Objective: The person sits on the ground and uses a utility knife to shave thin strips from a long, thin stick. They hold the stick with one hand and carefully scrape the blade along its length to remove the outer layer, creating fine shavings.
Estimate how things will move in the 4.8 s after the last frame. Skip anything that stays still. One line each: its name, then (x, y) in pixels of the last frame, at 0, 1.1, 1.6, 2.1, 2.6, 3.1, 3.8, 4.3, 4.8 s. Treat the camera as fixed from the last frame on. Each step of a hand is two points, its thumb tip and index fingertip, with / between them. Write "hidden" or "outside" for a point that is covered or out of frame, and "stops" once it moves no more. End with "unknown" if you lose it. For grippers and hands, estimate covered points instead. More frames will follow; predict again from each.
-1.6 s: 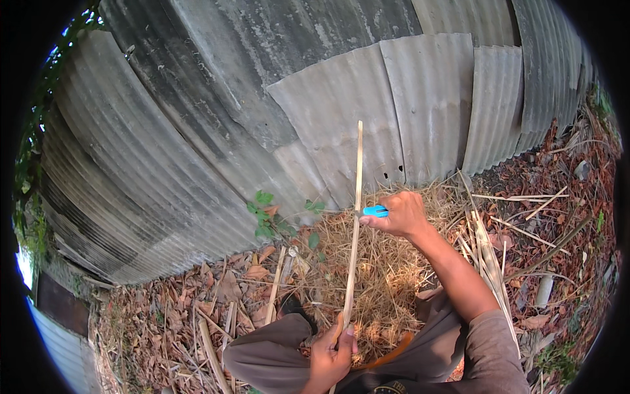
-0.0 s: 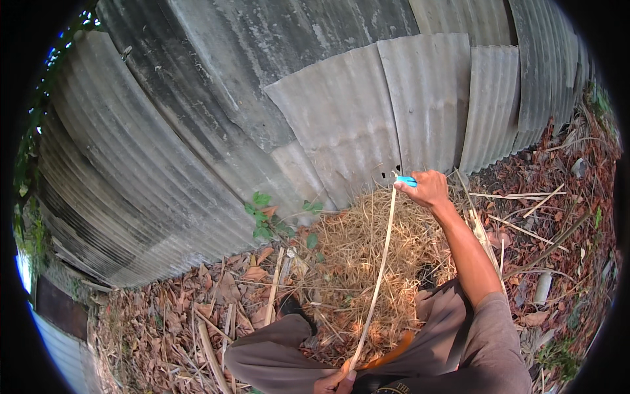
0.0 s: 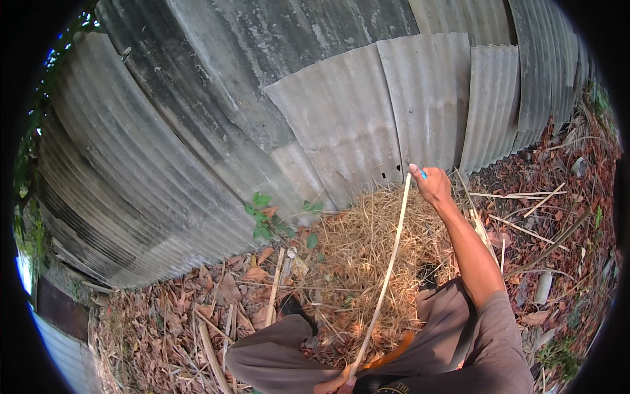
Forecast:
long thin bamboo stick: (383, 294) (363, 294) (380, 270) (379, 252) (342, 228) (338, 237) (353, 256) (320, 258) (338, 260)
blue utility knife: (423, 174) hidden (409, 179) (402, 173) (364, 234) (360, 236) (380, 190) (340, 256) (359, 243)
left hand: (352, 377)/(357, 376) (338, 388)/(342, 385) (361, 325)/(368, 312) (365, 286)/(374, 278) (339, 249)/(352, 255) (337, 260)/(348, 267) (347, 298)/(356, 300) (321, 291)/(332, 293) (339, 297)/(345, 298)
right hand: (409, 169)/(428, 186) (437, 159)/(452, 185) (386, 175)/(390, 192) (382, 162)/(385, 181) (347, 249)/(374, 236) (346, 255)/(372, 232) (362, 200)/(387, 200) (329, 270)/(355, 254) (349, 259)/(371, 239)

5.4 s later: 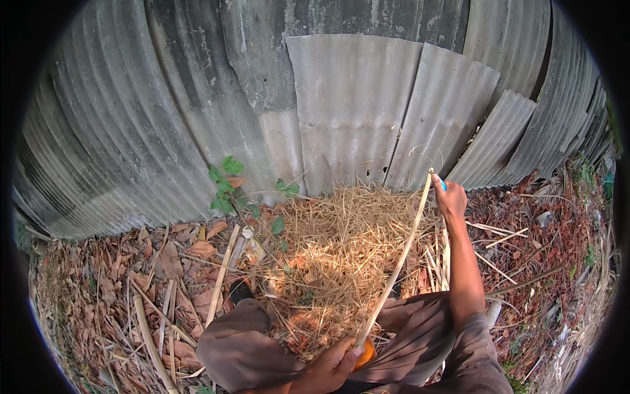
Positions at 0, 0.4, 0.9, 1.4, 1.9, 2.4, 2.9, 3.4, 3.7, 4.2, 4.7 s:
long thin bamboo stick: (394, 278) (394, 280) (320, 253) (342, 257) (374, 274) (334, 251) (326, 260) (338, 272) (317, 272) (322, 266) (364, 278)
blue utility knife: (443, 185) (411, 214) (346, 264) (367, 234) (361, 244) (355, 255) (345, 267) (370, 211) (334, 274) (338, 264) (401, 197)
left hand: (357, 349)/(361, 346) (349, 349)/(355, 342) (318, 302)/(326, 300) (341, 306)/(345, 299) (343, 343)/(345, 336) (329, 293)/(334, 280) (324, 296)/(322, 280) (331, 313)/(331, 306) (316, 302)/(315, 288) (322, 299)/(324, 283) (344, 342)/(345, 335)
right hand: (429, 177)/(440, 195) (453, 173)/(455, 199) (329, 282)/(355, 262) (350, 246)/(381, 231) (432, 170)/(439, 197) (340, 270)/(372, 257) (331, 285)/(358, 261) (351, 225)/(376, 224) (321, 292)/(348, 273) (326, 283)/(355, 259) (386, 201)/(406, 204)

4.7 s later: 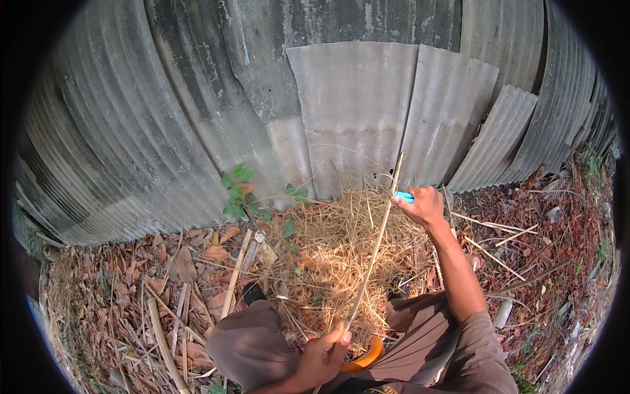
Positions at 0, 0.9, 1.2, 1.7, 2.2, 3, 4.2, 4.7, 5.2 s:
long thin bamboo stick: (367, 276) (350, 244) (351, 240) (373, 266) (316, 253) (356, 251) (339, 251) (371, 259) (427, 293)
blue utility knife: (405, 197) (381, 234) (378, 235) (415, 173) (361, 223) (379, 207) (368, 216) (404, 188) (389, 204)
left hand: (348, 338)/(349, 332) (343, 271)/(350, 259) (344, 267)/(352, 257) (348, 327)/(357, 317) (306, 298)/(314, 284) (349, 296)/(353, 278) (325, 304)/(330, 288) (344, 332)/(348, 335) (328, 353)/(333, 347)
right hand: (390, 202)/(410, 204) (371, 244)/(391, 241) (362, 249)/(388, 240) (398, 172)/(415, 192) (345, 230)/(372, 230) (360, 221)/(387, 210) (355, 218)/(380, 219) (383, 196)/(408, 192) (438, 168)/(443, 188)

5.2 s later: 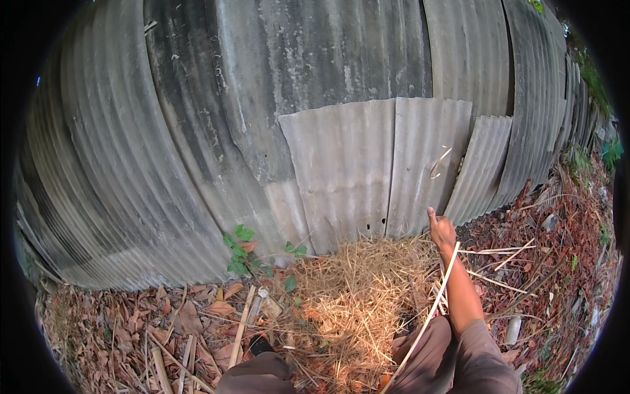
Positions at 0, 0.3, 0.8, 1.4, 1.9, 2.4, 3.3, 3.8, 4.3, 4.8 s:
long thin bamboo stick: (425, 325) (321, 331) (339, 277) (344, 294) (343, 302) (321, 297) (380, 308) (322, 303) (322, 297) (335, 304)
blue utility knife: (380, 251) (371, 262) (355, 280) (366, 247) (353, 273) (338, 301) (413, 218) (351, 288) (342, 303) (355, 265)
left hand: (337, 390)/(341, 385) (309, 391)/(315, 383) (337, 326)/(334, 311) (340, 358)/(336, 345) (328, 357)/(332, 345) (312, 326)/(324, 337) (357, 364)/(363, 378) (323, 332)/(331, 332) (326, 342)/(325, 329) (340, 355)/(338, 342)
right hand: (424, 212)/(431, 229) (409, 218)/(419, 240) (342, 292)/(365, 280) (353, 257)/(380, 251) (417, 211)/(425, 234) (325, 317)/(349, 300) (399, 212)/(413, 227) (338, 297)/(365, 287) (330, 323)/(355, 294) (344, 267)/(370, 260)

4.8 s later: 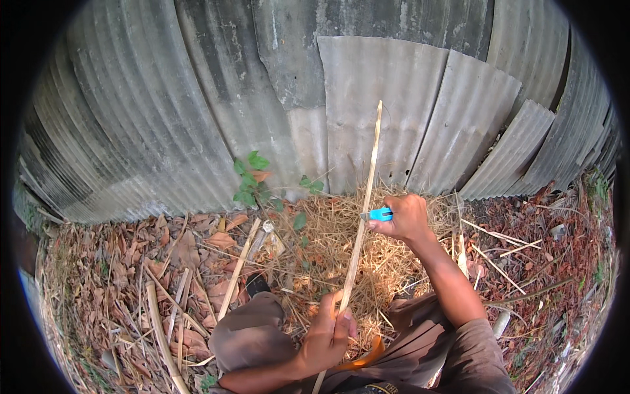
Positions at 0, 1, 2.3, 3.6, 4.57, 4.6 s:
long thin bamboo stick: (355, 256) (347, 240) (344, 232) (349, 253) (339, 242) (340, 242)
blue utility knife: (381, 214) (363, 247) (362, 246) (381, 198) (361, 248) (362, 247)
left hand: (352, 318)/(351, 301) (345, 291)/(343, 276) (338, 290)/(336, 265) (336, 303)/(334, 278) (333, 293)/(331, 265) (334, 293)/(332, 265)
right hand: (369, 214)/(396, 212) (349, 266)/(382, 245) (346, 261)/(375, 246) (365, 206)/(391, 207) (342, 265)/(374, 250) (342, 264)/(374, 248)

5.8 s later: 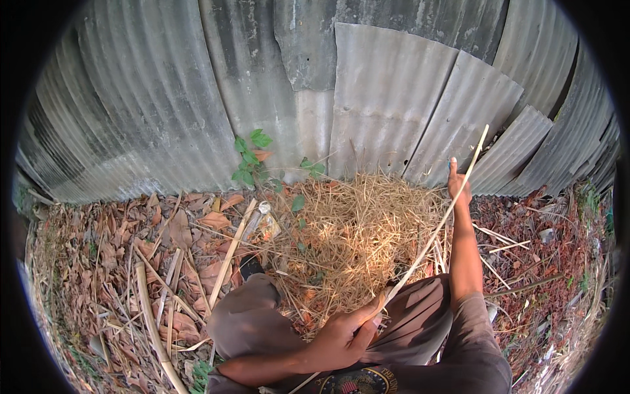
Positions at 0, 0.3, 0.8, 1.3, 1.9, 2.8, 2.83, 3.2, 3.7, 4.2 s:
long thin bamboo stick: (417, 260) (341, 228) (358, 222) (379, 233) (406, 276) (361, 214) (359, 214) (372, 211) (375, 232) (361, 208)
blue utility knife: (417, 179) (425, 170) (376, 215) (404, 186) (466, 177) (387, 205) (383, 205) (385, 217) (439, 178) (386, 217)
left hand: (374, 320)/(381, 289) (336, 257)/(339, 235) (353, 247)/(359, 230) (371, 269)/(376, 250) (353, 351)/(360, 333) (360, 237)/(351, 219) (360, 240)/(351, 221) (364, 251)/(360, 224) (358, 282)/(358, 267) (353, 258)/(351, 233)
right hand: (453, 161)/(452, 184) (426, 173)/(432, 191) (357, 229)/(386, 216) (388, 189)/(406, 192) (458, 163)/(457, 187) (374, 213)/(391, 212) (372, 213)/(391, 213) (367, 226)/(391, 221) (425, 167)/(431, 187) (368, 226)/(385, 221)

